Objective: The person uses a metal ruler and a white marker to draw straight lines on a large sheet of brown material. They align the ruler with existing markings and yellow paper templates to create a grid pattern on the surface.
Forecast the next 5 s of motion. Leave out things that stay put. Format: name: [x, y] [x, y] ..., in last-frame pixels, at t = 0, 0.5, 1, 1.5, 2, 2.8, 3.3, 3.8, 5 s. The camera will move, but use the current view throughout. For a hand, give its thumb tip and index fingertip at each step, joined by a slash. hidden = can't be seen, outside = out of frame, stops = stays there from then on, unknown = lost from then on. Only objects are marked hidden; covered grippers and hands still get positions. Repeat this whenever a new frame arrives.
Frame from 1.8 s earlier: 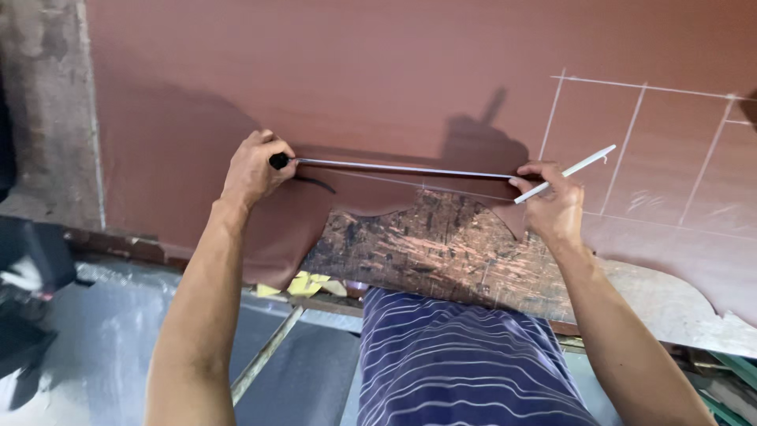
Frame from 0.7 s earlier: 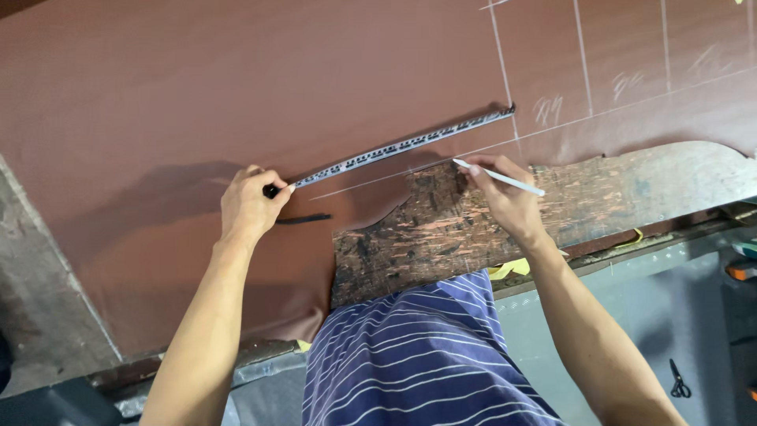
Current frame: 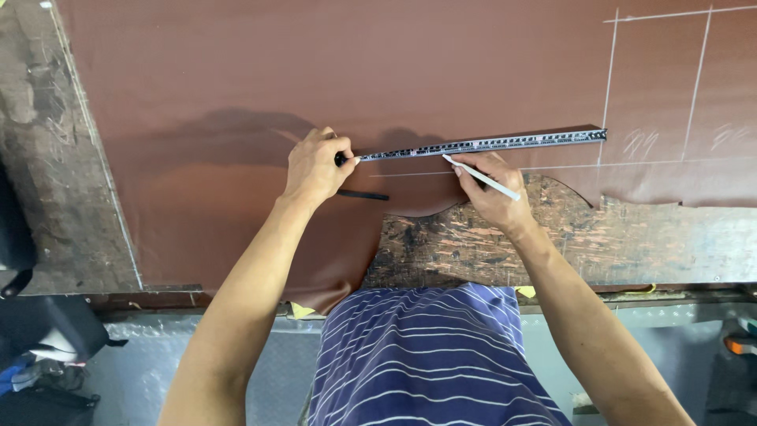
black tape measure: [341, 159] [341, 158] [339, 157] [342, 158] [341, 163] [332, 46] stops
white marker: [481, 178] [484, 171] [514, 173] [569, 174] [570, 178] [587, 202] [594, 144] [507, 66] [487, 53]
left hand: [356, 160]/[346, 159] [355, 161]/[347, 158] [357, 160]/[347, 158] [360, 161]/[349, 160] [358, 162]/[348, 160] [353, 56]/[343, 53] stops
right hand: [459, 171]/[456, 155] [458, 166]/[454, 154] [490, 166]/[487, 153] [543, 163]/[541, 146] [540, 167]/[538, 152] [558, 191]/[558, 172] [567, 129]/[567, 112] [480, 59]/[479, 40] [459, 51]/[455, 34]

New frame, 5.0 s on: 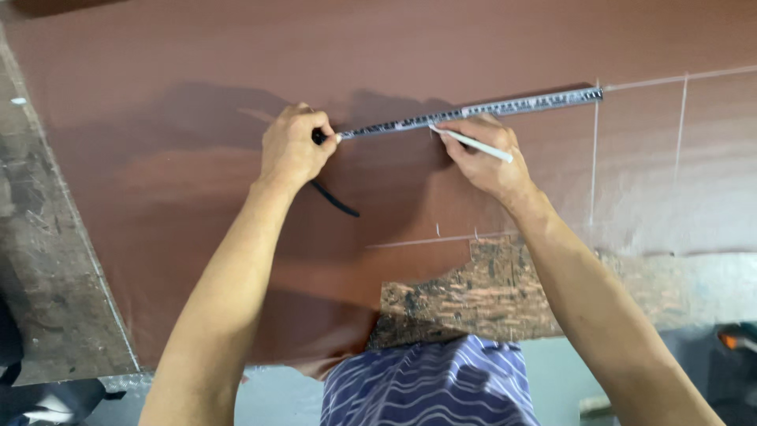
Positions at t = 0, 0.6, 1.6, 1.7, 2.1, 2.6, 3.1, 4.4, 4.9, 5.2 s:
black tape measure: [319, 136] [317, 137] [322, 154] [331, 177] [400, 278] [486, 266] [560, 267] [579, 132] [587, 142] [656, 152]
white marker: [472, 143] [559, 143] [673, 147] outside outside outside outside outside outside outside
left hand: [336, 141]/[325, 140] [335, 142]/[325, 141] [345, 150]/[332, 149] [354, 170]/[342, 168] [421, 251]/[411, 255] [503, 247]/[496, 249] [577, 255]/[569, 256] [557, 140]/[553, 133] [587, 147]/[582, 137] [661, 156]/[658, 149]
right hand: [444, 140]/[439, 126] [531, 135]/[532, 118] [659, 145]/[662, 120] outside outside outside outside outside outside outside

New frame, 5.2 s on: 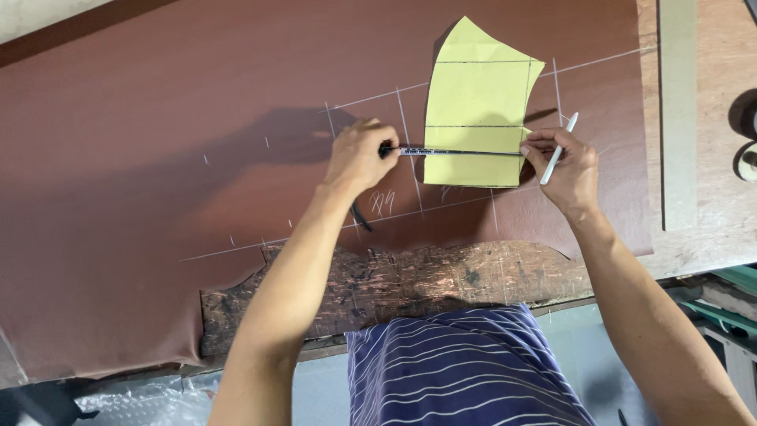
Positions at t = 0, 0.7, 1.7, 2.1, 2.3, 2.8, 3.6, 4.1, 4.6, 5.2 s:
black tape measure: [386, 150] [393, 150] [235, 281] [237, 273] stops
white marker: [559, 149] [561, 149] [429, 134] [299, 128] [254, 132] [213, 136] [220, 133] stops
left hand: [395, 153]/[390, 148] [403, 155]/[398, 153] [236, 266]/[234, 270] [239, 261]/[237, 263] stops
right hand: [524, 149]/[529, 139] [526, 149]/[531, 138] [402, 135]/[400, 128] [282, 138]/[276, 134] [238, 144]/[232, 139] [186, 140]/[196, 147] [207, 151]/[202, 149] stops

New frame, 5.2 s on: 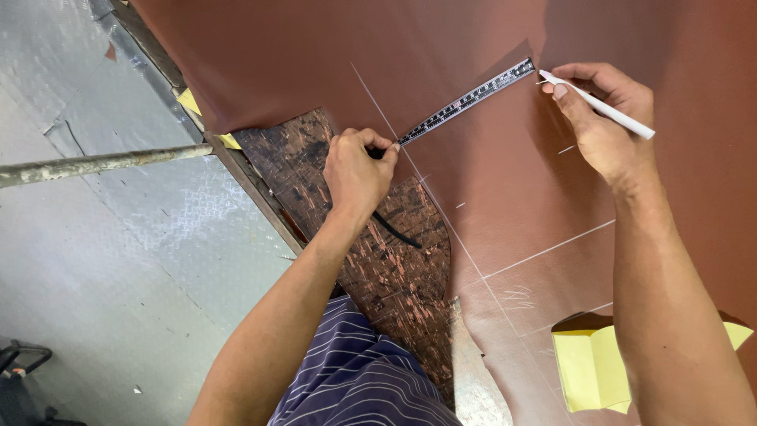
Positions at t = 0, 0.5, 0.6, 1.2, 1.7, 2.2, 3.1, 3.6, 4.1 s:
black tape measure: [375, 151] [375, 154] [376, 154] [377, 153] [376, 157] [421, 234] [458, 276] stops
white marker: [597, 104] [598, 104] [596, 102] [597, 97] [600, 123] [717, 293] [647, 257] [685, 278] [668, 264]
left hand: [394, 150]/[388, 151] [395, 149]/[387, 151] [395, 149]/[387, 151] [393, 148]/[386, 145] [395, 152]/[387, 151] [441, 233]/[436, 233] [473, 276]/[468, 272] stops
right hand: [557, 88]/[554, 74] [557, 91]/[555, 79] [556, 88]/[552, 76] [554, 79]/[550, 72] [564, 99]/[563, 89] [692, 256]/[695, 244] [626, 234]/[633, 213] [651, 246]/[655, 234] [630, 241]/[632, 229]

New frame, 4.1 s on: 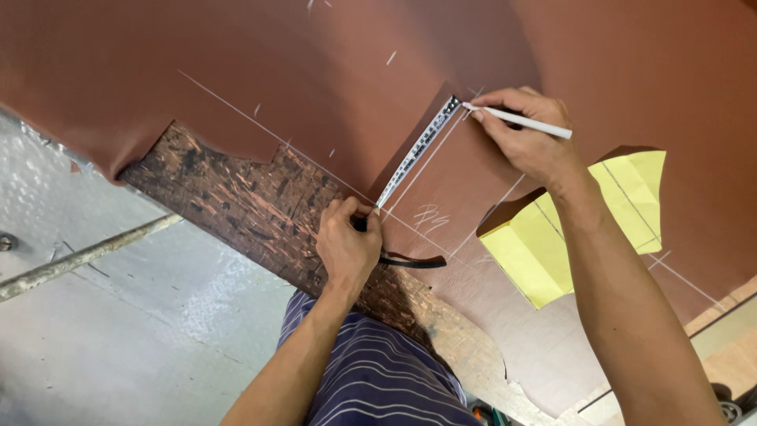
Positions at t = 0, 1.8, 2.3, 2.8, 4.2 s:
black tape measure: [360, 222] [365, 245] [354, 257] [343, 269] [343, 269]
white marker: [518, 121] hidden hidden hidden [511, 187]
long metal ruler: [724, 337] hidden hidden [549, 73] [384, 83]
left hand: [372, 218]/[366, 219] [378, 244]/[363, 232] [389, 259]/[380, 234] [351, 218]/[332, 188] [369, 90]/[279, 5]

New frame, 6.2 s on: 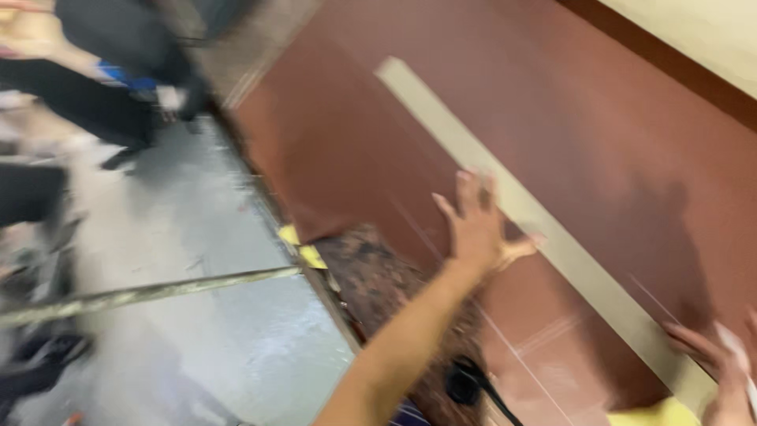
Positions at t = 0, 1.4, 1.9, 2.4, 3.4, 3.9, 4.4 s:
white marker: [738, 361] [690, 303] hidden hidden [328, 297] stops
long metal ruler: [544, 237] [541, 227] [461, 173] [466, 176] [478, 182] stops
left hand: [541, 246]/[484, 175] [541, 246]/[485, 175] [432, 286]/[405, 239] [390, 255]/[395, 244] [432, 208]/[491, 157] [425, 212]/[489, 157] [424, 212]/[487, 156]
right hand: outside/[721, 324] [645, 289]/[641, 272] unknown

